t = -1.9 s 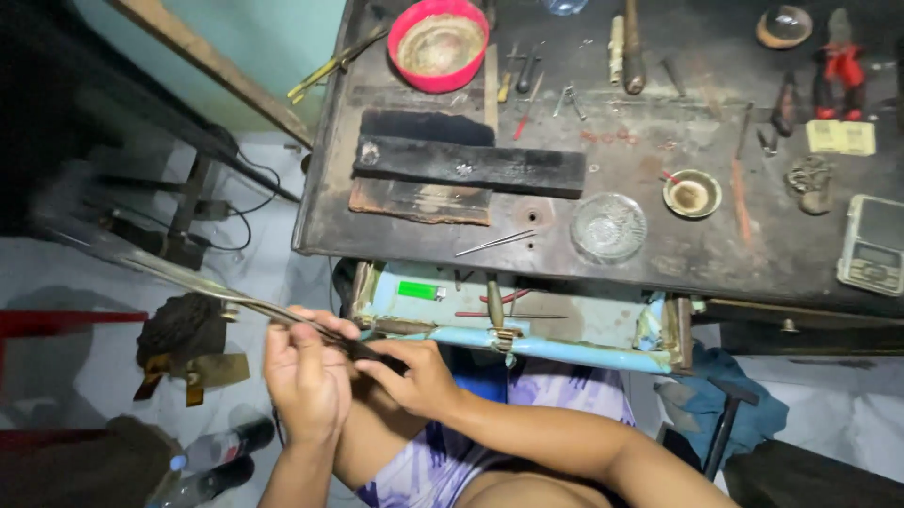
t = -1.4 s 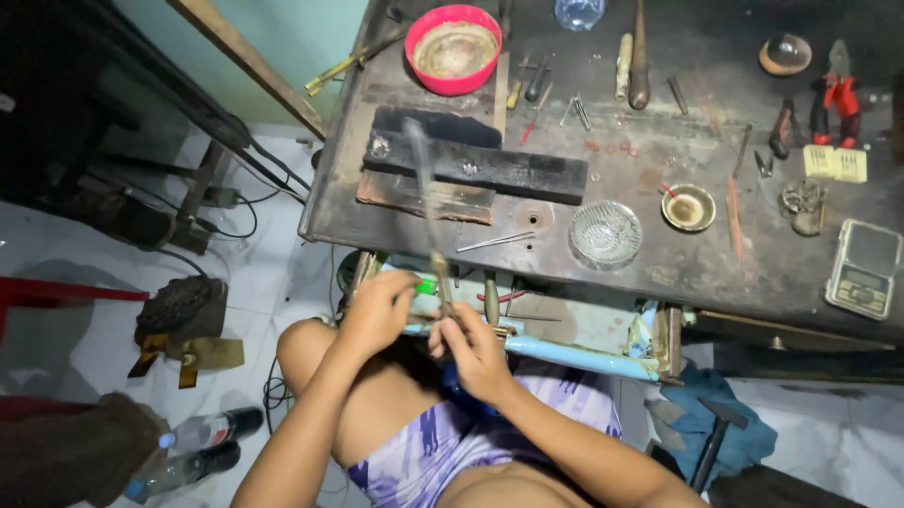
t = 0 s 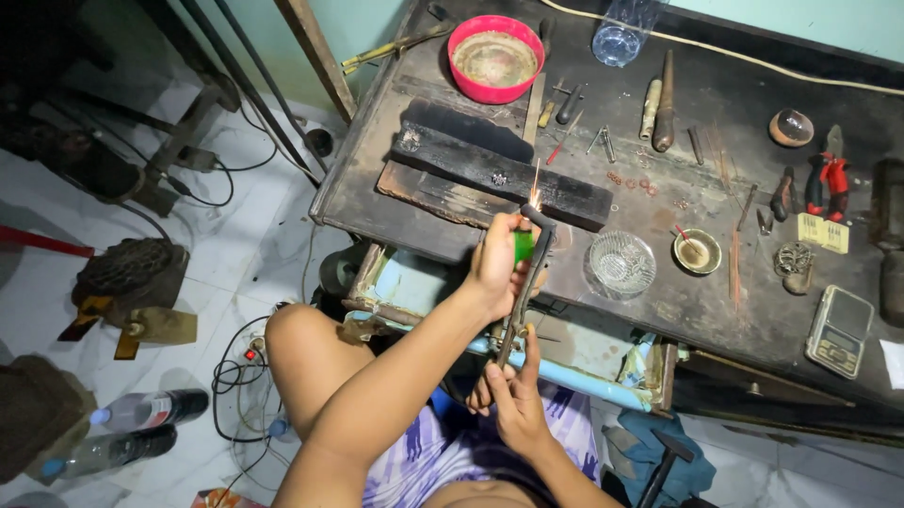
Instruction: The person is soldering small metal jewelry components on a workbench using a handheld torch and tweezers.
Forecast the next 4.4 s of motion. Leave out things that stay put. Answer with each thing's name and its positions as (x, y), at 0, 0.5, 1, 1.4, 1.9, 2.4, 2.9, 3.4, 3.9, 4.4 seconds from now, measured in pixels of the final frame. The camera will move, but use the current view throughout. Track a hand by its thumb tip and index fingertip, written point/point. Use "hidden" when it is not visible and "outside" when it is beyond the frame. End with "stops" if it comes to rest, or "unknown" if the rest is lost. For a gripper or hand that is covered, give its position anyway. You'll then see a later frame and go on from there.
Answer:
handheld metal gas torch: (521, 299) (510, 283) (445, 251) (460, 257) (461, 254) (459, 252) (459, 250) stops
green lighter: (523, 246) (484, 255) (411, 293) stops
steel tweezers: (520, 254) (520, 254) (520, 254) (520, 254) (493, 277) (521, 264) (575, 228) (550, 194) (536, 202) (529, 201)
left hand: (520, 220)/(526, 249) (481, 223)/(497, 258) (437, 298)/(441, 301) (441, 307)/(442, 290) (444, 293)/(446, 283) (443, 297)/(442, 284) (444, 296)/(444, 284) (444, 297)/(441, 284) (443, 293)/(439, 280) (441, 290)/(442, 277)
right hand: (492, 373)/(531, 328) (475, 359)/(516, 311) (431, 338)/(453, 280) (491, 272)/(495, 251) (502, 280)/(512, 276) (508, 294)/(509, 288) (562, 249)/(572, 255) (555, 208)/(559, 204) (541, 215)/(544, 217) (541, 217)/(542, 215)

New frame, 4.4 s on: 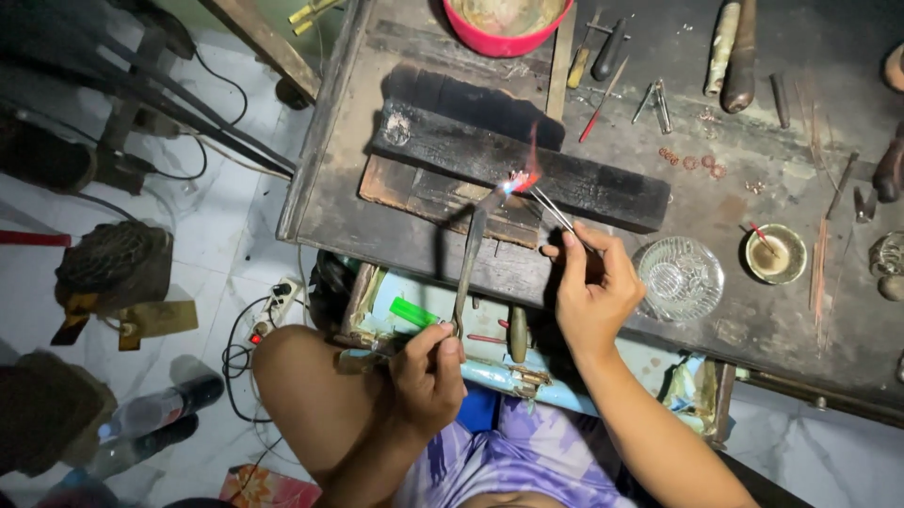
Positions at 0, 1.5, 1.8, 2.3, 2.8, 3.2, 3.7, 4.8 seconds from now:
left hand: (449, 343)/(450, 328) (451, 342)/(449, 324) (451, 347)/(447, 330) (453, 334)/(449, 313) (451, 337)/(445, 318) (454, 334)/(449, 314) stops

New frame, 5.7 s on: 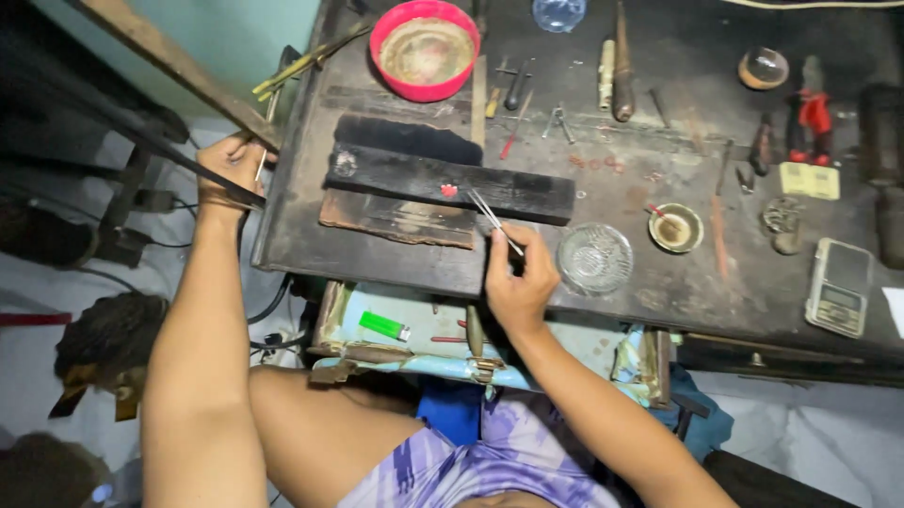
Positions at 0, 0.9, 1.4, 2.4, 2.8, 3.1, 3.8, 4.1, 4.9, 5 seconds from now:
steel tweezers: (493, 220) (441, 237) (392, 188) (405, 191) (403, 193) (400, 194) (401, 193) (403, 195) (446, 227) (446, 226)
small flower-shaped jewelry piece: (449, 190) (449, 190) (449, 190) (456, 190) (451, 193) (448, 192) (447, 189) (448, 191) (498, 219) (499, 220)
left hand: (267, 145)/(271, 144) (451, 244)/(462, 231) (389, 189)/(387, 188) (402, 192)/(403, 191) (400, 195)/(401, 193) (396, 196)/(397, 195) (397, 197)/(395, 197) (397, 196)/(399, 198) (433, 245)/(435, 228) (427, 244)/(435, 228)
right hand: (501, 230)/(503, 233) (443, 272)/(446, 274) (397, 332)/(405, 339) (398, 334)/(403, 338) (399, 334)/(404, 336) (398, 332)/(405, 336) (397, 333)/(403, 337) (396, 334)/(403, 339) (431, 319)/(456, 262) (433, 316)/(451, 264)

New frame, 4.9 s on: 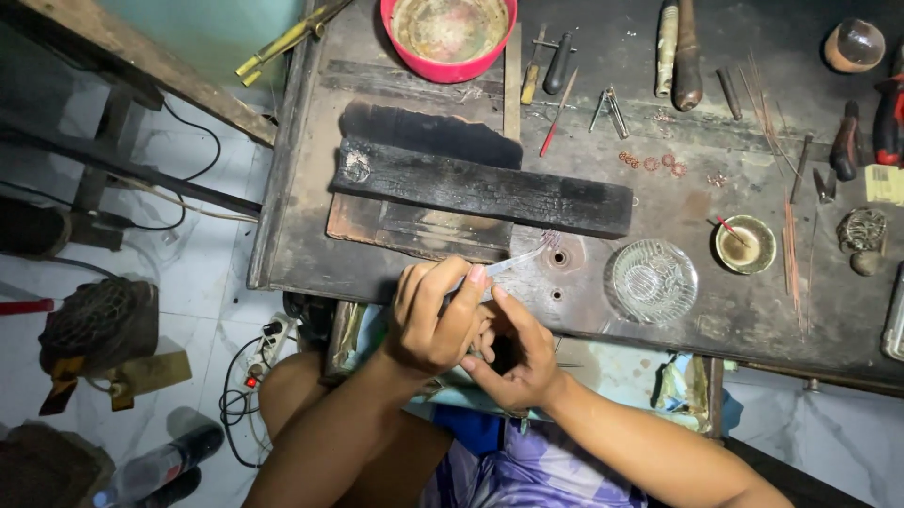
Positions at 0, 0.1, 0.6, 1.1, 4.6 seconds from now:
steel tweezers: (497, 267) (498, 267) (503, 280) (504, 280) (436, 208)
small flower-shaped jewelry piece: (549, 243) (552, 245) (559, 255) (560, 257) (486, 197)
left hand: (481, 290)/(484, 268) (475, 291)/(483, 269) (478, 295)/(482, 276) (474, 296)/(483, 282) (413, 207)/(419, 227)
right hand: (466, 357)/(496, 291) (467, 353)/(490, 294) (463, 359)/(477, 300) (464, 359)/(476, 304) unknown

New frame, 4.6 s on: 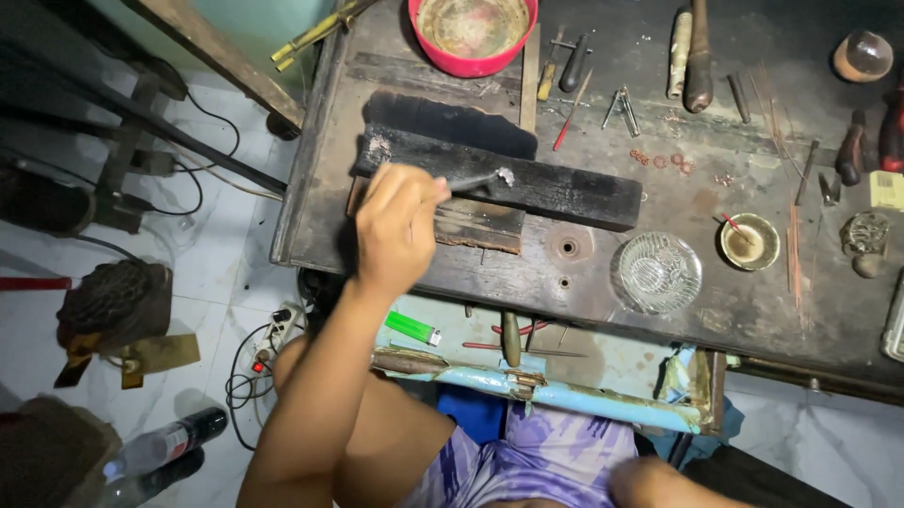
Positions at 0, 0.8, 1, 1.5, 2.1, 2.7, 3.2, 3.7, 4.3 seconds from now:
steel tweezers: (458, 185) (455, 183) (451, 183) (477, 226) (470, 220) (479, 225) (459, 210) (451, 165) (456, 170)
left hand: (436, 182)/(440, 203) (443, 177)/(446, 180) (435, 193)/(441, 176) (471, 238)/(468, 234) (466, 231)/(464, 226) (474, 237)/(471, 235) (445, 216)/(452, 215) (427, 163)/(445, 158) (429, 163)/(447, 172)

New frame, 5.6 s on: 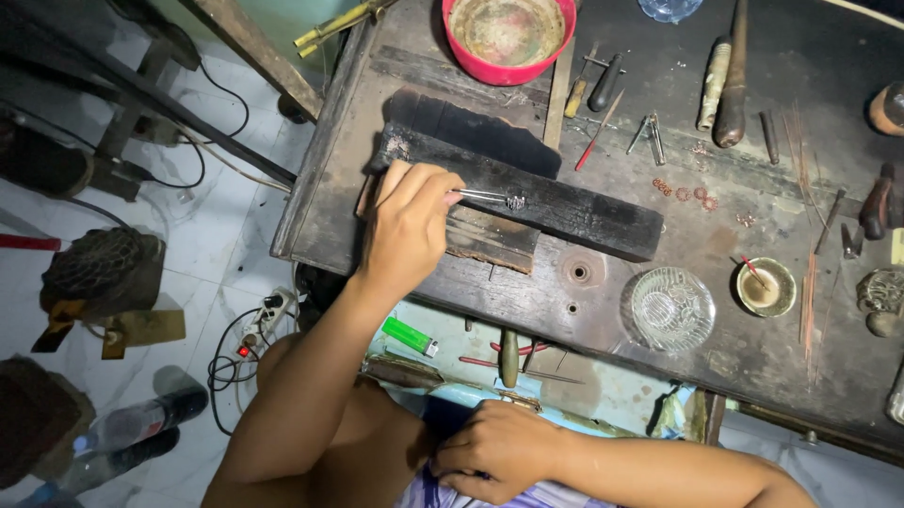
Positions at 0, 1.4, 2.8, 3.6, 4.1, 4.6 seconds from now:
steel tweezers: (468, 193) (478, 178) (476, 170) (481, 179) stops
left hand: (446, 189)/(458, 188) (454, 171)/(473, 182) (454, 168)/(469, 172) (459, 176)/(470, 177) (453, 177)/(470, 185) (457, 180)/(469, 185)

